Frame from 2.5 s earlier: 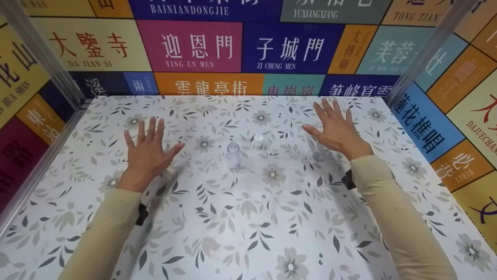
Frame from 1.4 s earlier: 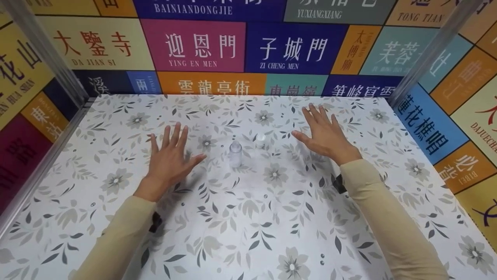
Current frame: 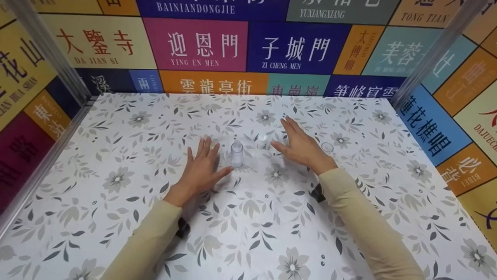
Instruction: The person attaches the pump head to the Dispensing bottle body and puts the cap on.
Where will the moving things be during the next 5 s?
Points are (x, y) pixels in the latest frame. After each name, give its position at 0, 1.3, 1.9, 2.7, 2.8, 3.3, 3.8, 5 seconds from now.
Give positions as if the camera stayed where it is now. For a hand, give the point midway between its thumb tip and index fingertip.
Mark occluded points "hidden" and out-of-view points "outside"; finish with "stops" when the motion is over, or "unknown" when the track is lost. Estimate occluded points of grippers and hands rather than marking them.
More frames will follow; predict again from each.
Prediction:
left hand: (230, 152) (243, 150) stops
right hand: (281, 127) (268, 134) (266, 135) (266, 137) (265, 136) (265, 137) (264, 137) (263, 131)

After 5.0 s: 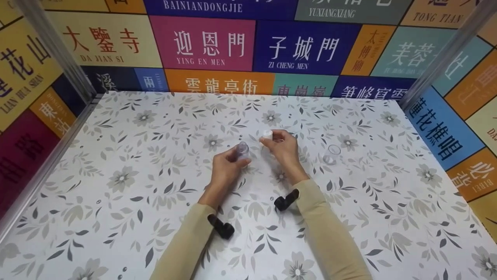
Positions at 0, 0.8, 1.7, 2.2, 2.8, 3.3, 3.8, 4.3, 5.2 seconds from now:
white pump head: (268, 135) (264, 128) (262, 129) (259, 125) (254, 125) (249, 127) (246, 129) (245, 132) (244, 138)
right hand: (269, 132) (267, 125) (260, 122) (260, 118) (256, 122) (254, 118) (250, 125) (248, 127) (246, 132)

